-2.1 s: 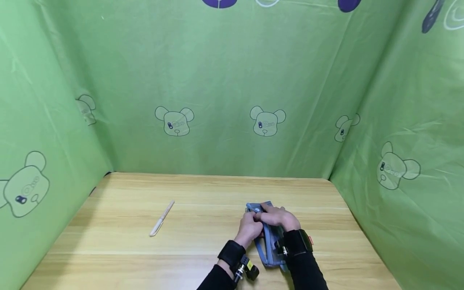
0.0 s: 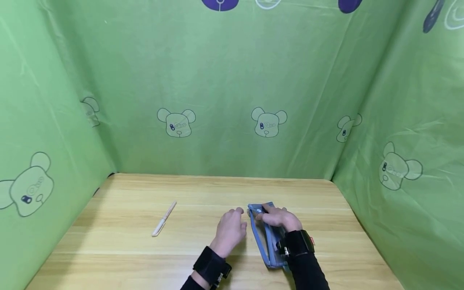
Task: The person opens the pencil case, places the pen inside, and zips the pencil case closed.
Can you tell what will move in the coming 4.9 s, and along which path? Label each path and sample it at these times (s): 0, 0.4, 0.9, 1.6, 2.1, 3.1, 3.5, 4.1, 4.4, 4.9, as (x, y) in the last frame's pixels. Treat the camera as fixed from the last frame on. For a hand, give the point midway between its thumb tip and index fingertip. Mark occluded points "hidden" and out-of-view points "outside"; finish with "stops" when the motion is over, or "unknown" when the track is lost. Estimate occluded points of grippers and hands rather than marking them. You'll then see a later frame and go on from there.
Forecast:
white pen: (165, 219) (165, 219) (165, 219) (165, 219) (170, 215) (179, 208) (180, 206) (193, 211) (204, 217) (229, 226)
left hand: (246, 218) (233, 217) (219, 212) (192, 209) (180, 209) (178, 210) (180, 210) (193, 218) (206, 219) (231, 224)

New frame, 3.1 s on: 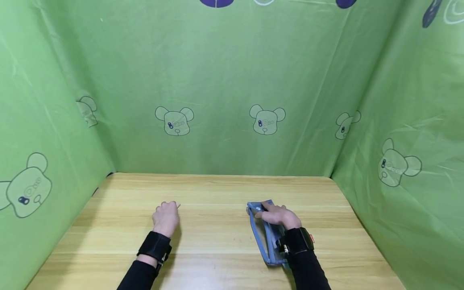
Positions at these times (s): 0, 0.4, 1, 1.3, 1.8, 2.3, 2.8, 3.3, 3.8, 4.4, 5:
white pen: (178, 206) (179, 205) (192, 209) (203, 215) (228, 224) (244, 234) (253, 234) (257, 230) (261, 233) hidden hidden
left hand: (177, 209) (179, 209) (193, 216) (206, 217) (230, 222) (244, 224) (254, 225) (256, 220) (259, 221) (263, 223) (264, 221)

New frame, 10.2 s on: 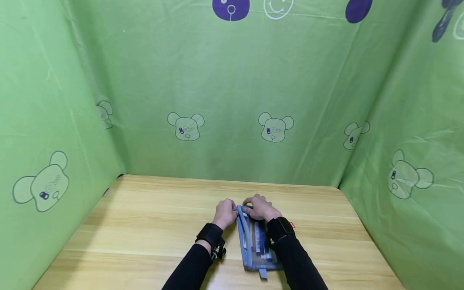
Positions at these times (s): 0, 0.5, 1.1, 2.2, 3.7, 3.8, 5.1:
left hand: (238, 212) (238, 212) (237, 211) (236, 214) (235, 234) (234, 236) (236, 260)

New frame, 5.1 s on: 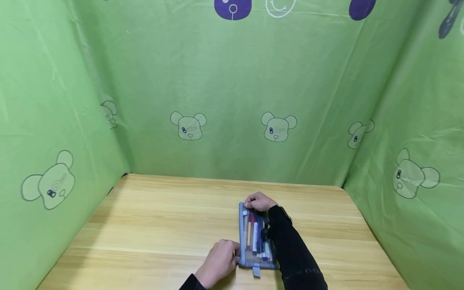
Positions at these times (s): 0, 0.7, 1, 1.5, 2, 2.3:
left hand: (239, 259) (239, 263) (240, 265) (243, 270) (242, 268) (242, 257)

